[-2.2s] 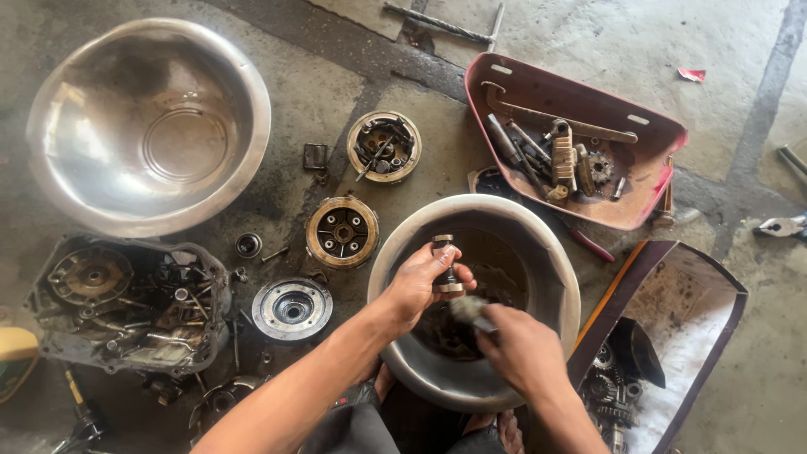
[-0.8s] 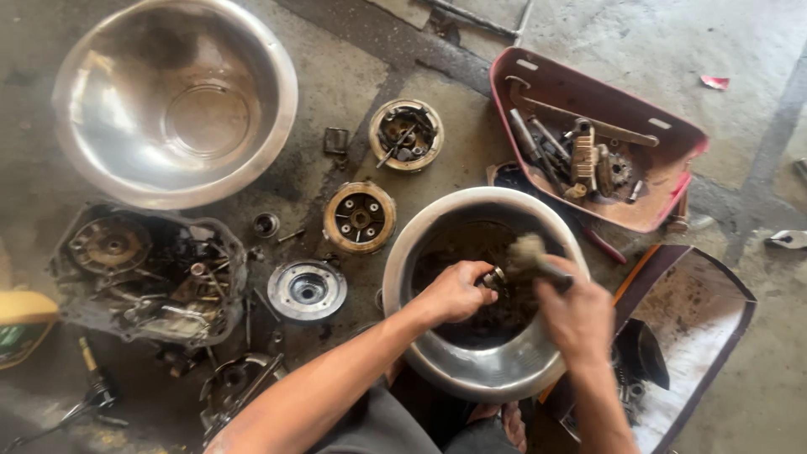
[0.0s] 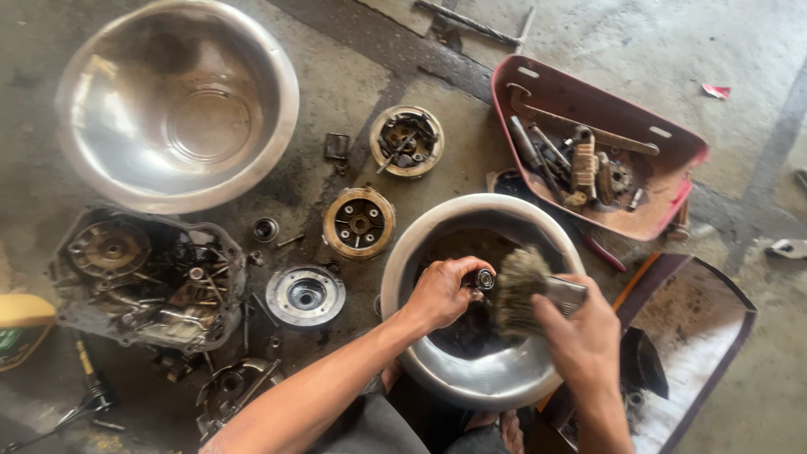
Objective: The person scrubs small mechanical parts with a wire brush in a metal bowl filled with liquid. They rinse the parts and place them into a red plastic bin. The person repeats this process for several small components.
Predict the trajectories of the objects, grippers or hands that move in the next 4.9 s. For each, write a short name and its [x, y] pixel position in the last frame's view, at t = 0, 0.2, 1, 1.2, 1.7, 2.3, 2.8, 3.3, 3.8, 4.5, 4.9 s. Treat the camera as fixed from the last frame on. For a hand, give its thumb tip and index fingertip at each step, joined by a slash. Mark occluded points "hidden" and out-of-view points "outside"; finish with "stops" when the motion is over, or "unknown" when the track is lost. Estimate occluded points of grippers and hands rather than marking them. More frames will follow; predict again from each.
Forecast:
wide bristle brush with metal ferrule: [536, 294] [526, 279] [554, 269] [576, 270] [523, 276] [591, 275] [625, 285] [530, 291] [522, 293] [573, 298] [589, 312]
short camshaft with bearings: [482, 280] [481, 283] [490, 281] [493, 282] [477, 277] [509, 294] [510, 288] [503, 280] [474, 286] [503, 275] [557, 296]
left hand: [477, 294]/[488, 272] [479, 292]/[499, 273] [486, 293]/[502, 274] [486, 294]/[508, 277] [490, 272]/[488, 245] [494, 266]/[494, 281] [498, 258]/[498, 275] [493, 252]/[490, 264] [482, 261]/[474, 269] [513, 270]/[498, 252] [546, 307]/[578, 278]
right hand: [538, 299]/[555, 282] [529, 285]/[549, 268] [544, 272]/[559, 259] [562, 276]/[582, 258] [513, 283]/[532, 271] [570, 278]/[593, 262] [605, 286]/[628, 274] [520, 292]/[539, 280] [523, 278]/[535, 266] [572, 302]/[590, 292] [587, 311]/[605, 297]

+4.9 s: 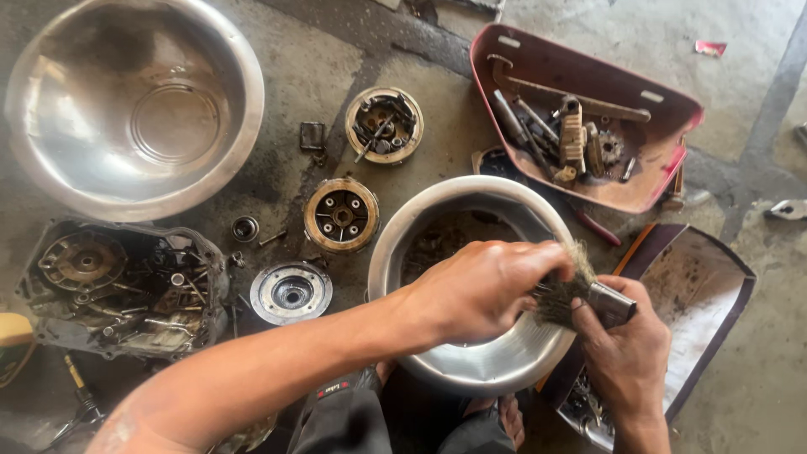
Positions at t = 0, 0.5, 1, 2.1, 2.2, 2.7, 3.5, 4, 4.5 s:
wide bristle brush with metal ferrule: [581, 294] [511, 317] [452, 337] [455, 343] stops
short camshaft with bearings: [545, 290] [633, 305] [526, 291] [637, 366] [650, 371] [634, 346] stops
left hand: [533, 302]/[566, 271] [603, 327]/[704, 295] [514, 305]/[553, 281] [508, 332]/[513, 305] [494, 321]/[497, 293] [485, 345]/[497, 316] [473, 278]/[487, 260] [512, 217]/[522, 242] [510, 234]/[507, 248]
right hand: [578, 299]/[595, 284] [527, 335]/[542, 322] [467, 395]/[463, 349] [639, 386]/[656, 373] [650, 390]/[669, 379] [699, 412]/[715, 379] [645, 169]/[651, 167] [584, 217]/[584, 205] [612, 115]/[612, 102]

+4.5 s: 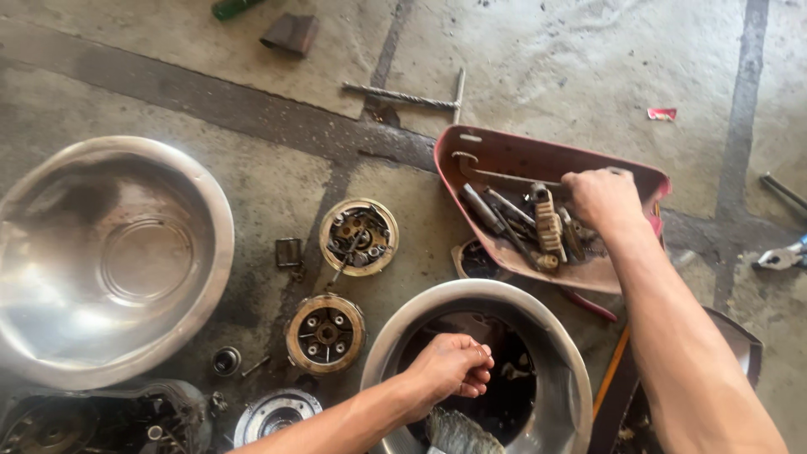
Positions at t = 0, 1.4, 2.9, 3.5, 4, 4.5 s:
wide bristle brush with metal ferrule: [462, 436] [462, 436] [451, 423] [493, 379] [502, 381] [535, 398]
long flat metal lever: [532, 182] [719, 254] stops
handful of small metal parts: hidden hidden [439, 360] [434, 363] [441, 377] [448, 377]
left hand: [488, 350]/[487, 366] [481, 342]/[479, 362] [444, 355]/[454, 351] [435, 329]/[456, 345] [438, 336]/[467, 362] [453, 353]/[458, 380]
right hand: [571, 198]/[568, 184] [587, 229]/[590, 196] outside/[443, 428] [480, 426]/[490, 392] [466, 406]/[484, 402] [504, 424]/[528, 421]

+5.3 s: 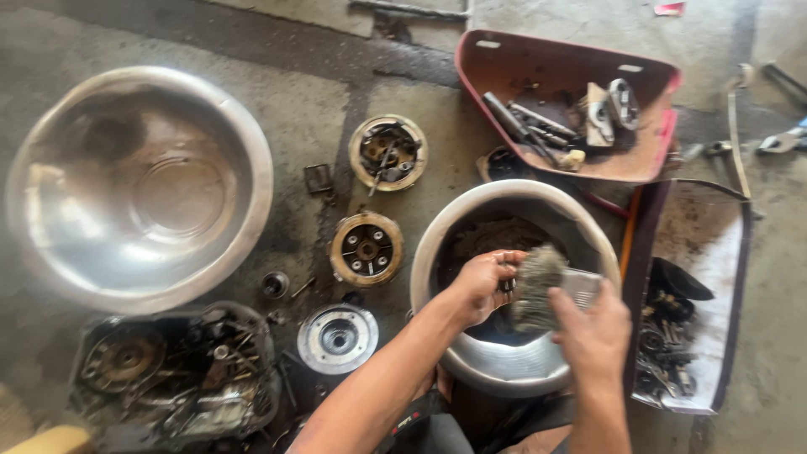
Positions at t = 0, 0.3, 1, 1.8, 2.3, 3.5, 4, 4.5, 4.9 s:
wide bristle brush with metal ferrule: [555, 289] [548, 295] [548, 295] [556, 294] [553, 286] [660, 353] [528, 380] [529, 371] [535, 363]
handful of small metal parts: [507, 282] [493, 279] [491, 262] [501, 267] [492, 279] [566, 273] hidden hidden hidden
left hand: [510, 263]/[523, 260] [485, 242]/[487, 271] [494, 237]/[500, 266] [508, 248]/[515, 276] [499, 256]/[505, 258] [581, 259]/[558, 300] [576, 308]/[578, 314] [805, 308]/[753, 321] [581, 282]/[574, 275]
right hand: [552, 289]/[571, 284] [547, 291]/[568, 286] [551, 296]/[564, 288] [557, 294]/[568, 284] [555, 286]/[577, 281] [673, 374]/[663, 339] [556, 397]/[543, 372] [539, 413]/[535, 368] [541, 400]/[541, 362]

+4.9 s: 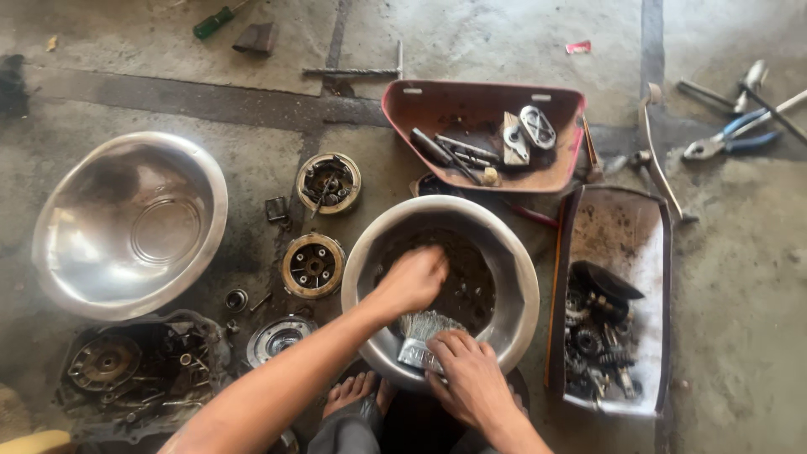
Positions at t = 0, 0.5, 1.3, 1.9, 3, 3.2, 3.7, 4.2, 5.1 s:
wide bristle brush with metal ferrule: [429, 343] [417, 330] [417, 330] [417, 330] [417, 330] [417, 330] [417, 330] [417, 330] [401, 328]
small dark rocker arm: hidden hidden hidden [420, 258] [415, 277] [420, 273] [410, 268] [409, 267] [394, 266]
left hand: [449, 260]/[449, 257] [476, 314]/[505, 290] [420, 284]/[426, 262] [411, 256]/[421, 243] [417, 255]/[425, 259] [426, 252]/[439, 259] [413, 252]/[421, 261] [403, 260]/[416, 250] [402, 255]/[411, 254]
right hand: [430, 376]/[433, 341] [517, 302]/[497, 298] [622, 309]/[616, 297] [448, 287]/[449, 270] [404, 290]/[420, 267] [417, 283]/[426, 266] [432, 287]/[435, 265] [408, 279]/[420, 261] [417, 356]/[398, 302]

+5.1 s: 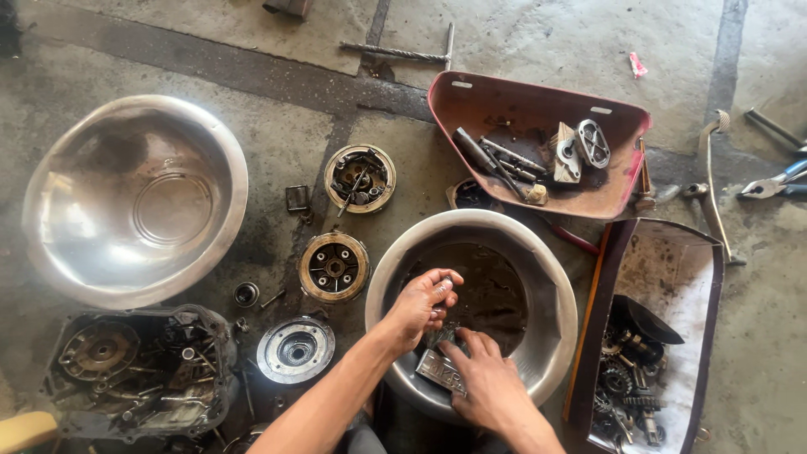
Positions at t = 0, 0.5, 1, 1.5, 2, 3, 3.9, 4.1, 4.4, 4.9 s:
wide bristle brush with metal ferrule: [444, 362] [435, 350] [451, 333] [471, 321] [472, 325] [500, 306] [492, 315] [493, 315] [496, 321] [469, 319]
small dark rocker arm: [441, 293] [443, 285] [441, 278] [445, 288] [451, 295] [458, 307] [456, 302] [456, 299] [449, 297] [447, 313]
left hand: [451, 282]/[460, 281] [452, 302]/[450, 261] [454, 291]/[450, 264] [426, 266]/[441, 269] [444, 281]/[441, 273] [455, 306]/[463, 287] [448, 293]/[448, 292] [450, 290]/[445, 294] [442, 280]/[448, 297] [449, 288]/[465, 297]
right hand: [461, 395]/[442, 333] [467, 389]/[417, 348] [484, 360]/[445, 322] [474, 336]/[480, 312] [477, 337]/[486, 314] [496, 310]/[509, 292] [499, 311]/[513, 293] [496, 317]/[510, 302] [498, 333]/[512, 312] [486, 311]/[495, 293]

